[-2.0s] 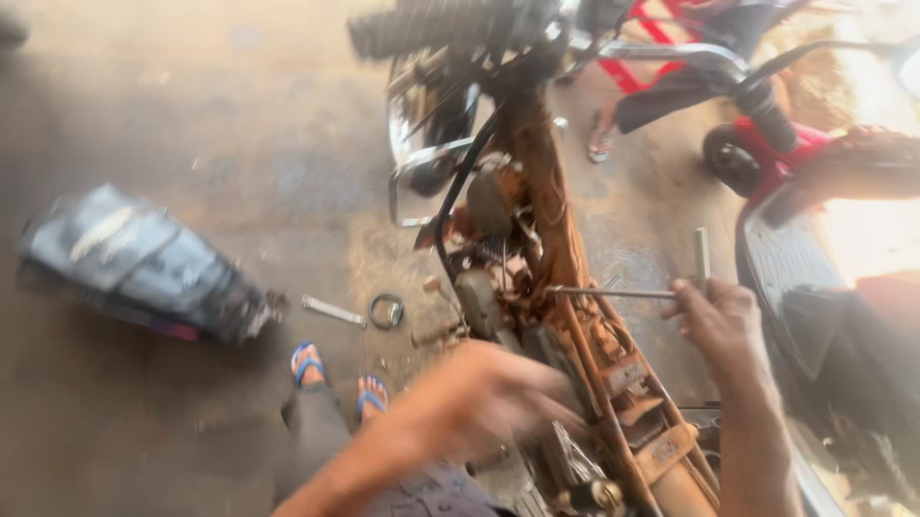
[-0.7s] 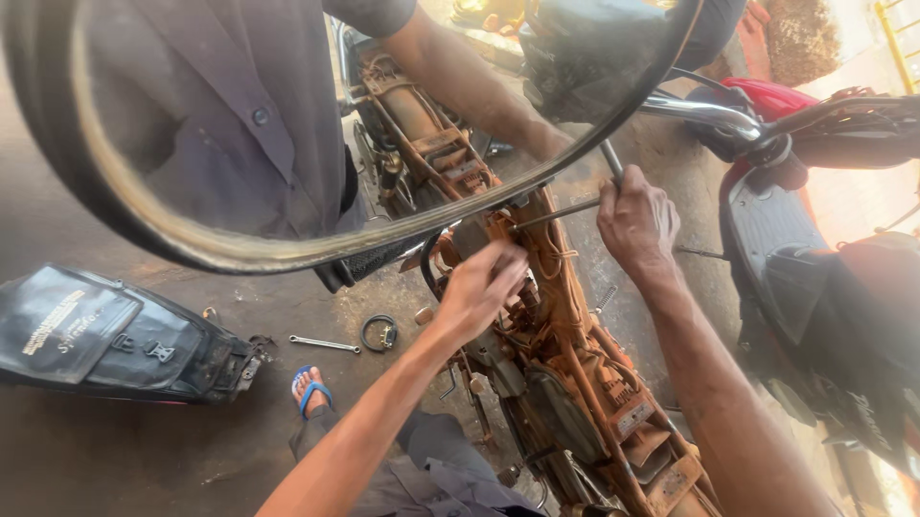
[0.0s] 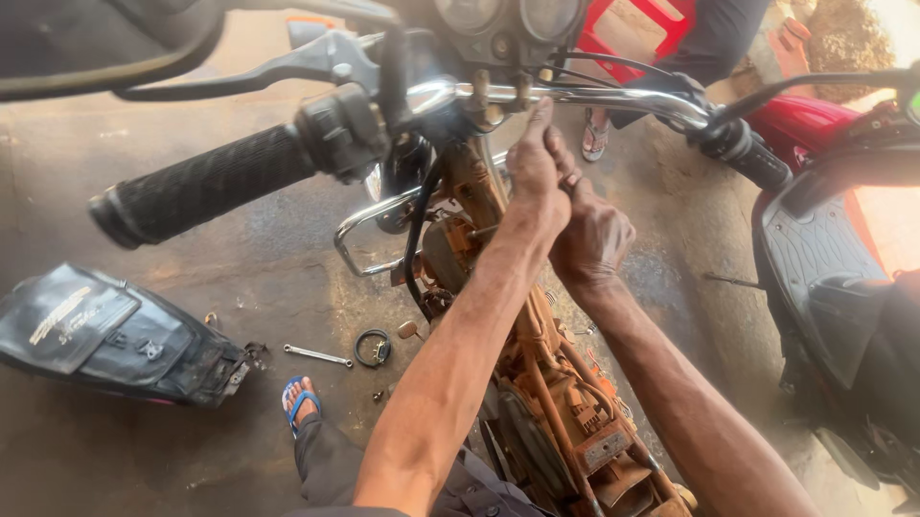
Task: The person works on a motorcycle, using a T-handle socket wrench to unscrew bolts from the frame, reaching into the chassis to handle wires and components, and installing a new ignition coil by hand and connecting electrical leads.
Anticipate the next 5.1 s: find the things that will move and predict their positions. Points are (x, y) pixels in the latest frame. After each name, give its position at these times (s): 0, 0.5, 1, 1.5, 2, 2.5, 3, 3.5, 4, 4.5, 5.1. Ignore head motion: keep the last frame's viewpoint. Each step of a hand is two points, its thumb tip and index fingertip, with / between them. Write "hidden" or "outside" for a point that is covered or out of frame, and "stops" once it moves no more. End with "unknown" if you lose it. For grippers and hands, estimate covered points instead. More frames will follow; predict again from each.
T-handle socket wrench: (553, 194) (500, 201) (493, 190) (521, 229) (519, 244) (522, 223) (530, 216) (537, 166) (539, 164) (487, 175) (528, 183)
left hand: (548, 104)/(549, 146) (447, 143)/(468, 172) (506, 203)/(501, 208) (510, 308)/(513, 301) (499, 244)/(510, 244) (477, 222)/(485, 224) (556, 141)/(563, 152) (540, 103)/(540, 135) (520, 106)/(531, 139) (452, 140)/(456, 157) (520, 179)/(515, 194)
right hand: (549, 194)/(573, 194) (504, 187)/(522, 182) (559, 208)/(558, 160) (552, 197)/(552, 200) (538, 246)/(548, 231) (531, 193)/(549, 186) (554, 198)/(566, 205) (546, 164)/(558, 192) (543, 168)/(554, 190) (513, 209)/(527, 202) (561, 178)/(589, 128)

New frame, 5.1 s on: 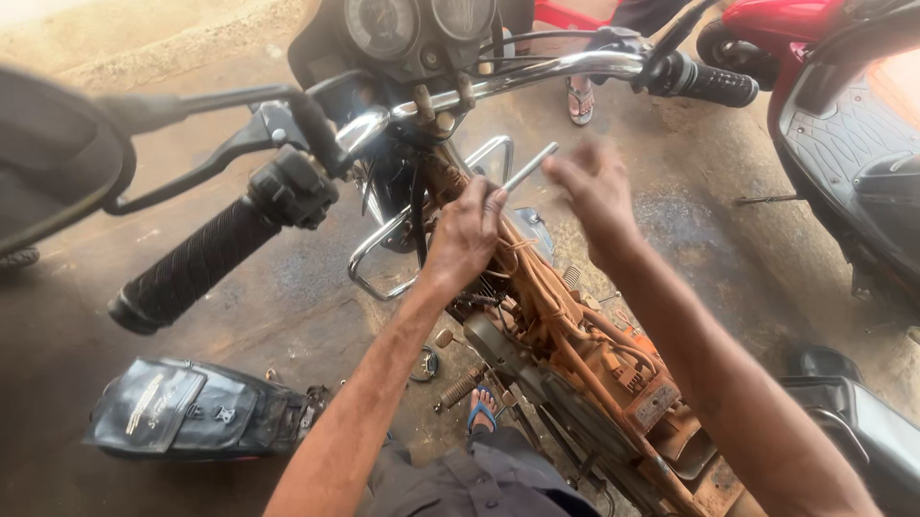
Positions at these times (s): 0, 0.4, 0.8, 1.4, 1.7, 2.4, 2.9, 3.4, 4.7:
T-handle socket wrench: (506, 190) (511, 212) (514, 217) (514, 217) (512, 214) (520, 223) (519, 219) (530, 221) (536, 226)
left hand: (496, 188)/(498, 203) (496, 228)/(497, 202) (505, 229)/(506, 230) (509, 227)/(510, 232) (510, 229)/(515, 229) (509, 233)/(516, 234) (517, 223)/(512, 229) (525, 226)/(521, 229) (521, 233)/(518, 229)
right hand: (533, 176)/(545, 124) (517, 221)/(498, 232) (552, 197)/(567, 153) (535, 216)/(515, 202) (549, 188)/(548, 167) (527, 222)/(526, 204) (542, 218)/(538, 198) (551, 214)/(547, 192) (577, 220)/(581, 188)

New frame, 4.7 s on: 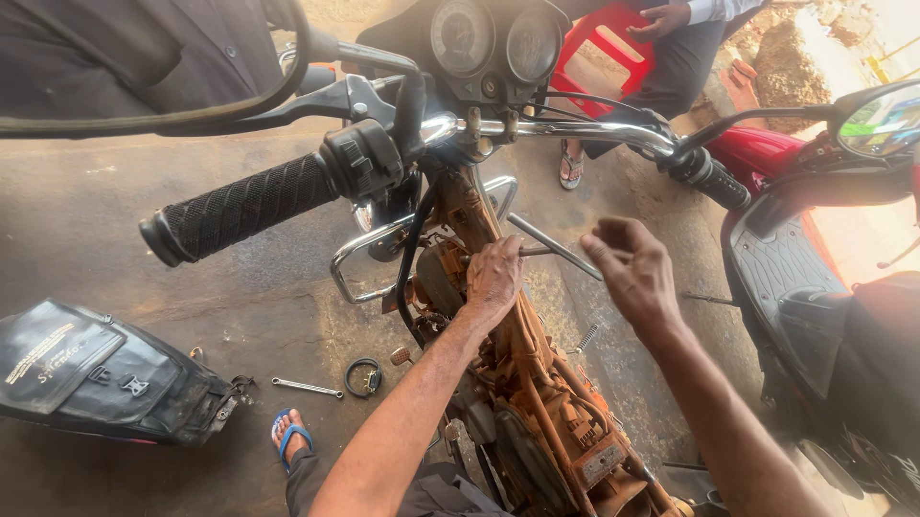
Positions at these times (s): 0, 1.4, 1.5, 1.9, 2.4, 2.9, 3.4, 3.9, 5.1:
T-handle socket wrench: (535, 251) (544, 265) (546, 266) (543, 274) (542, 272) (559, 321) (542, 390) (521, 460) (293, 329)
left hand: (520, 254)/(519, 249) (536, 259)/(531, 260) (536, 258)/(531, 259) (543, 262)/(534, 265) (535, 260)/(536, 249) (525, 304)/(530, 288) (427, 326)/(444, 330) (410, 415)/(421, 420) (218, 447)/(222, 452)
right hand: (586, 251)/(596, 224) (614, 271)/(608, 292) (607, 274)/(582, 300) (549, 301)/(517, 316) (557, 280)/(551, 262) (608, 341)/(603, 332) (615, 421)/(612, 411) (591, 489)/(587, 478) (401, 411)/(411, 403)

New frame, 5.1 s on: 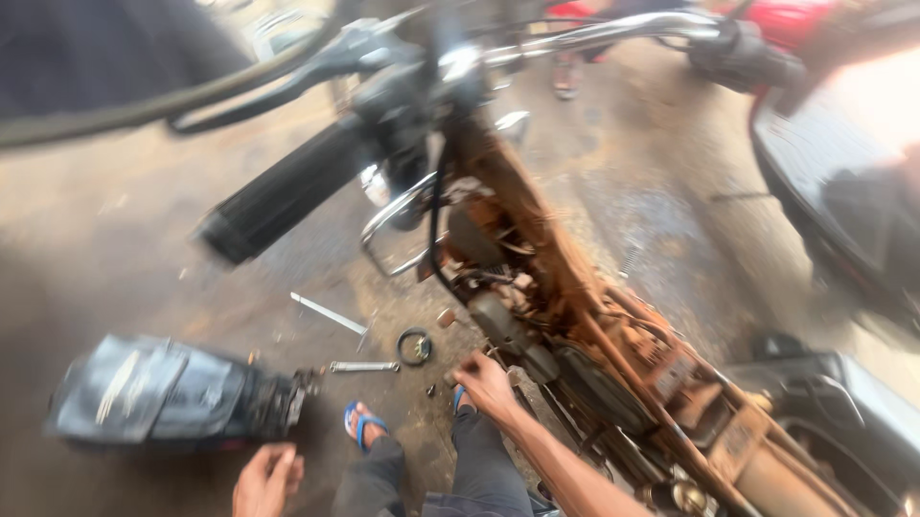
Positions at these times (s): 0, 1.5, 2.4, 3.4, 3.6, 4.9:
left hand: (292, 441)/(298, 444) (575, 125)/(570, 119) (566, 117)/(563, 109) (536, 126)/(530, 111) (545, 123)/(539, 108) (567, 129)/(565, 122)
right hand: (458, 371)/(465, 361) (546, 221)/(544, 220) (548, 209)/(553, 218) (540, 215)/(537, 213) (557, 196)/(555, 193) (533, 225)/(529, 231)

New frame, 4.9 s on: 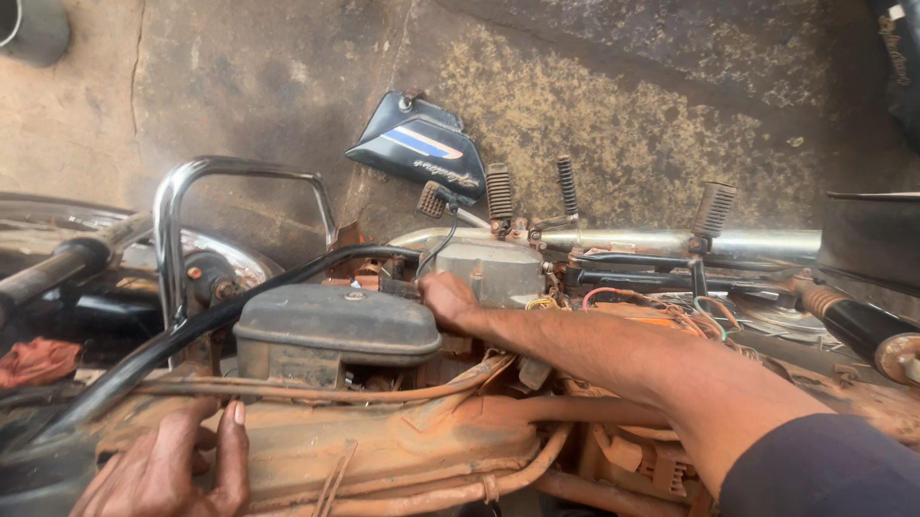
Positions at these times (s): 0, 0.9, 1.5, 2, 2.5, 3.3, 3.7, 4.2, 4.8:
black spark plug lead with cap: (443, 237) (461, 227) (465, 227) (448, 236) (430, 252) hidden hidden hidden hidden
left hand: (233, 414)/(214, 401) (253, 420)/(226, 412) (254, 415)/(229, 406) (266, 441)/(239, 425) (212, 481)/(182, 486) outside outside outside outside
right hand: (420, 300)/(425, 306) (439, 319)/(449, 309) (434, 314)/(441, 319) (423, 318)/(418, 320) (442, 314)/(438, 309) (468, 390)/(463, 365) outside outside outside

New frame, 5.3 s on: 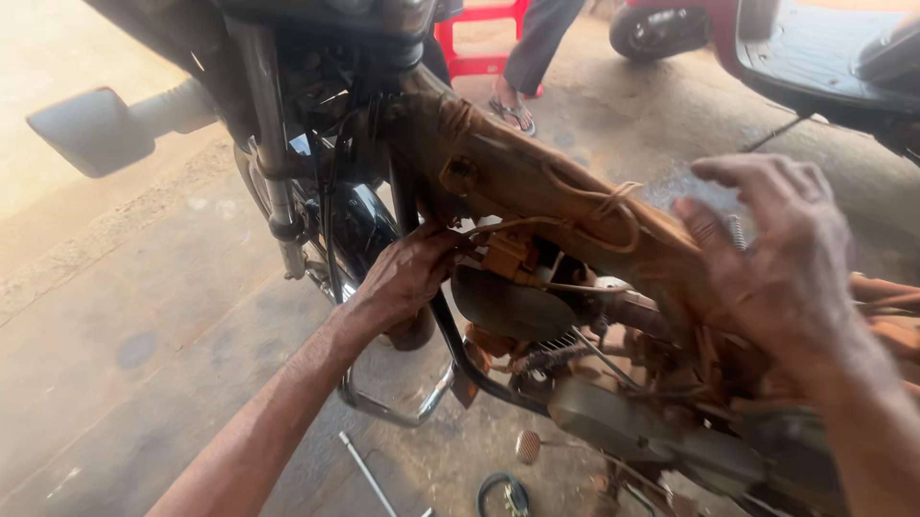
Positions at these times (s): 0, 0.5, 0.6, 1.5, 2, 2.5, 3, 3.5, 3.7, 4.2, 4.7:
rust-colored ignition coil: (510, 258) (510, 258) (510, 258) (494, 288) (480, 285) (488, 311) (493, 326) (473, 359) (482, 340) (481, 345) (486, 375)
thin electrical leads with connectors: (492, 227) (494, 228) (497, 228) (486, 241) (476, 243) (471, 268) (473, 272) (476, 275) (474, 270) (473, 270) (476, 286)
left hand: (460, 253)/(470, 240) (473, 256)/(468, 247) (469, 255)/(462, 249) (472, 290)/(465, 272) (456, 271)/(450, 258) (456, 302)/(457, 288) (449, 281)/(442, 275) (460, 305)/(474, 301) (458, 298)/(471, 291) (460, 299)/(467, 297) (463, 320)/(473, 314)
right hand: (677, 206)/(694, 180) (613, 215)/(639, 175) (614, 222)/(637, 183) (500, 298)/(531, 274) (489, 297)/(512, 272) (482, 326)/(527, 257) (483, 338)/(524, 291) (459, 354)/(485, 322) (472, 341)/(493, 321) (479, 346)/(497, 334) (471, 370)/(484, 348)

